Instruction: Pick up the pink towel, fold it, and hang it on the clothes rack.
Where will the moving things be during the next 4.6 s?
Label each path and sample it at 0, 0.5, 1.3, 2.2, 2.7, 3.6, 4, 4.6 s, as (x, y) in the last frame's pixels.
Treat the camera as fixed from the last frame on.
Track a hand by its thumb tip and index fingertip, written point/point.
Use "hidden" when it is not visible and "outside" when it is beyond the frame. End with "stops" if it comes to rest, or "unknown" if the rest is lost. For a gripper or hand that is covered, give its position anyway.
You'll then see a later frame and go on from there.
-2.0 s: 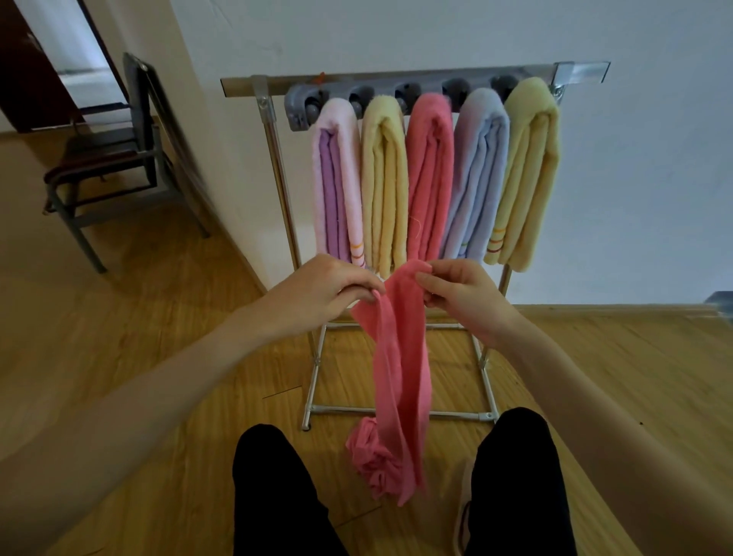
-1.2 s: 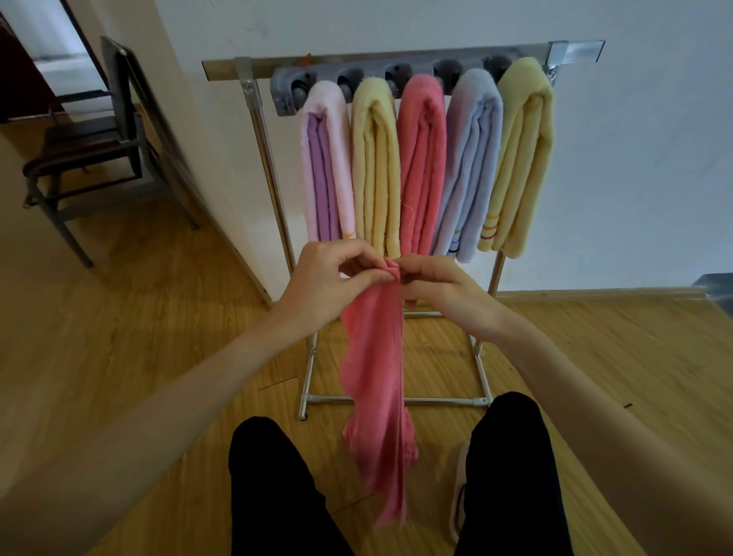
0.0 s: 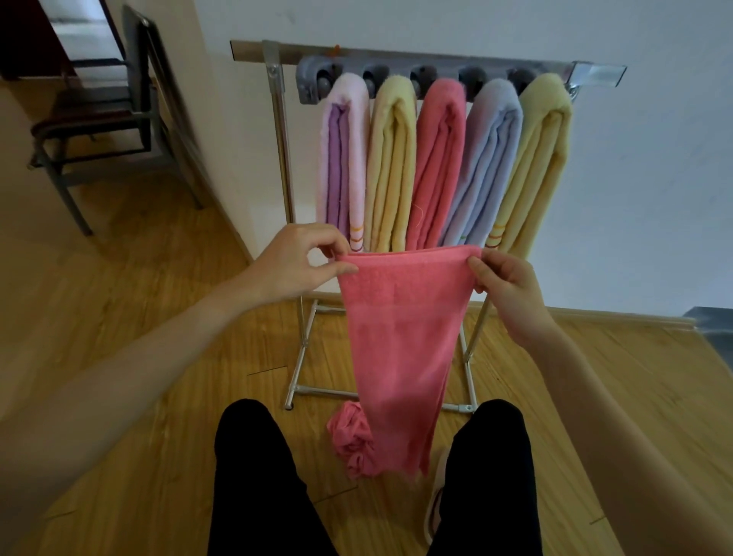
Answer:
pink towel: (403, 355) (391, 336) (408, 355) (371, 365) (396, 342) (397, 333) (378, 329) (368, 349)
left hand: (357, 270)/(353, 263) (368, 240)/(374, 224) (396, 314)/(394, 320) (401, 248)/(397, 245) (434, 221)/(421, 213) (382, 365)/(381, 353) (381, 296)/(381, 302) (398, 312)/(397, 320)
right hand: (472, 260)/(467, 274) (483, 213)/(467, 216) (435, 240)/(427, 248) (404, 260)/(396, 246) (424, 234)/(419, 217) (480, 219)/(472, 217) (464, 346)/(469, 336) (407, 329)/(383, 312)

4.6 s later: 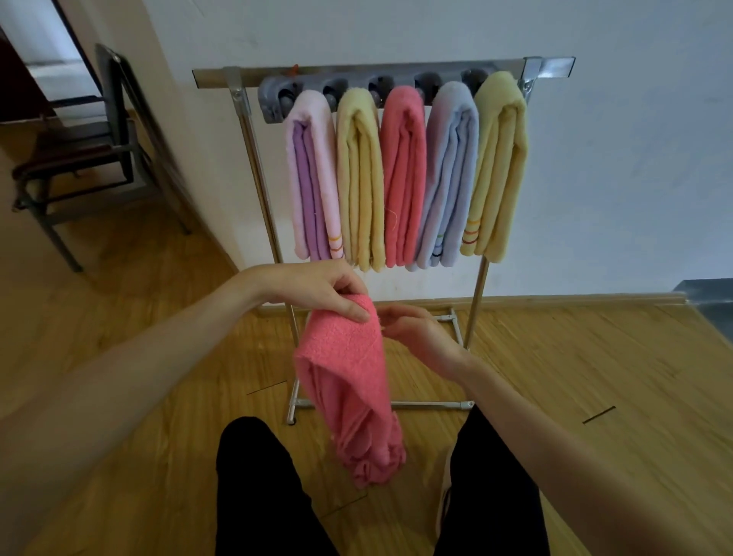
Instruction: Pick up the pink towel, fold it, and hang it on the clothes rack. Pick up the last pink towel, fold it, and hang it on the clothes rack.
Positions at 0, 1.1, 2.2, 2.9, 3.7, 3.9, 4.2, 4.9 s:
pink towel: (346, 355) (226, 189) (221, 157) (245, 177) (237, 232) (247, 248) (274, 198) (274, 198)
left hand: (372, 317)/(372, 324) (246, 225)/(265, 204) (243, 113)/(252, 100) (272, 197)/(250, 176) (254, 260)/(247, 259) (272, 270)/(261, 270) (293, 335)/(290, 326) (351, 441)/(346, 438)
right hand: (385, 332)/(361, 318) (328, 222)/(300, 230) (261, 156)/(281, 106) (285, 186)/(302, 149) (284, 249)/(294, 230) (287, 267)/(301, 249) (341, 327)/(341, 315) (370, 438)/(362, 427)

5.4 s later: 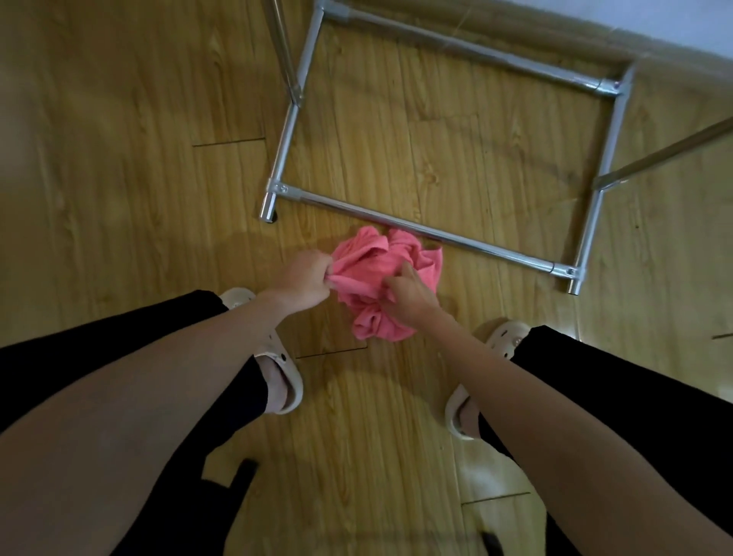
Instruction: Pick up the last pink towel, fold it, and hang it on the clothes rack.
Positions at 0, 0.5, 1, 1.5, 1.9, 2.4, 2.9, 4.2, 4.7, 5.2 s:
pink towel: (381, 279) (418, 381) hidden hidden hidden hidden hidden hidden hidden hidden
left hand: (330, 284)/(329, 286) (378, 288)/(376, 303) unknown
right hand: (385, 298)/(386, 290) (458, 346)/(457, 337) (622, 455)/(588, 437) unknown

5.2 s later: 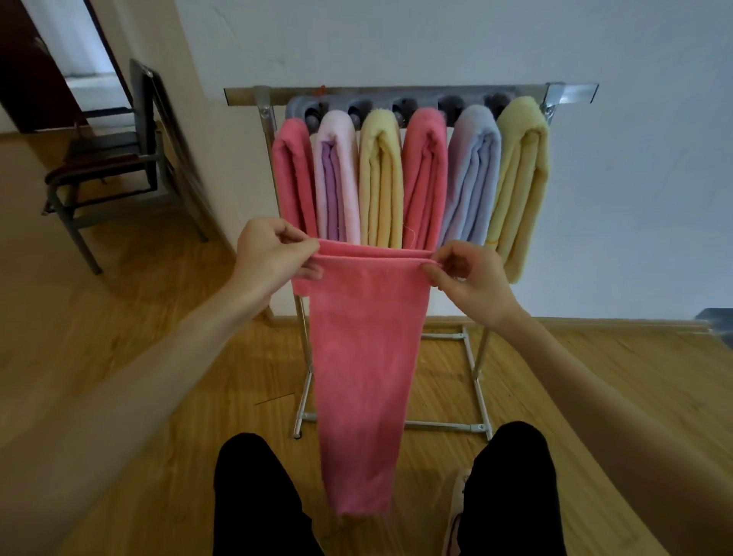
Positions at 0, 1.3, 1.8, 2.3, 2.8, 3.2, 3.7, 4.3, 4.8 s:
pink towel: (366, 367) (387, 381) (396, 388) (380, 389) (383, 375) (398, 346) (386, 342) (386, 358) (370, 376)
left hand: (313, 244)/(315, 245) (349, 338)/(400, 339) (393, 320)/(385, 325) (404, 283)/(390, 282) (398, 264)/(382, 273) (403, 250)/(406, 229) (383, 368)/(374, 344) (381, 341)/(369, 348) (395, 358)/(390, 355)
right hand: (425, 266)/(429, 267) (417, 274)/(409, 274) (417, 272)/(410, 266) (408, 279)/(402, 270) (408, 274)/(398, 256) (435, 237)/(418, 224) (417, 243)/(406, 232) (482, 350)/(480, 335) (419, 353)/(406, 343)

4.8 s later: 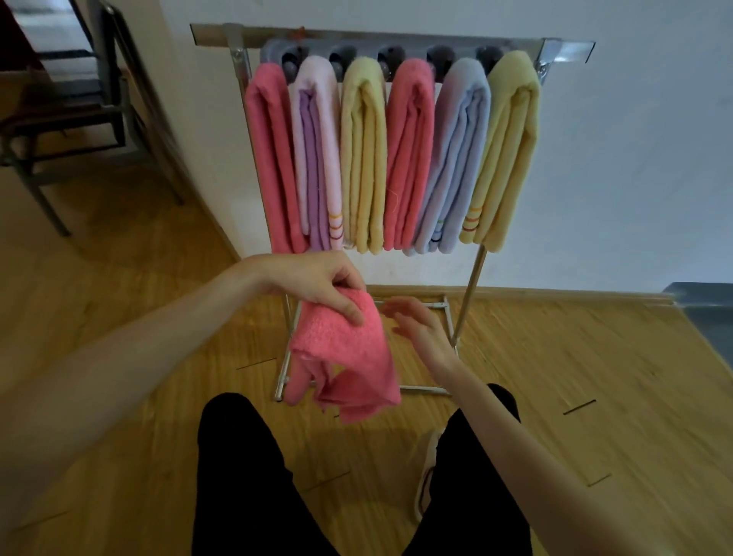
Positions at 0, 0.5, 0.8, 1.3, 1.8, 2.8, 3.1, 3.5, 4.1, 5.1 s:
pink towel: (346, 338) (349, 318) (342, 284) (289, 190) (238, 40) (262, 137) (267, 150) (276, 145) (289, 150) (282, 156)
left hand: (371, 320)/(367, 318) (347, 297)/(331, 306) (300, 273)/(317, 262) (237, 178)/(257, 155) (189, 41)/(216, 18) (246, 148)/(231, 130) (242, 170)/(236, 166) (266, 179)/(267, 163) (264, 172)/(253, 166) (271, 193)/(269, 187)
right hand: (397, 318)/(384, 308) (378, 298)/(382, 303) (398, 271)/(409, 261) (327, 189)/(302, 187) (275, 62)/(265, 35) (295, 124)/(276, 93) (309, 143)/(305, 118) (316, 149)/(309, 133) (310, 166)/(309, 164) (303, 198)/(303, 178)

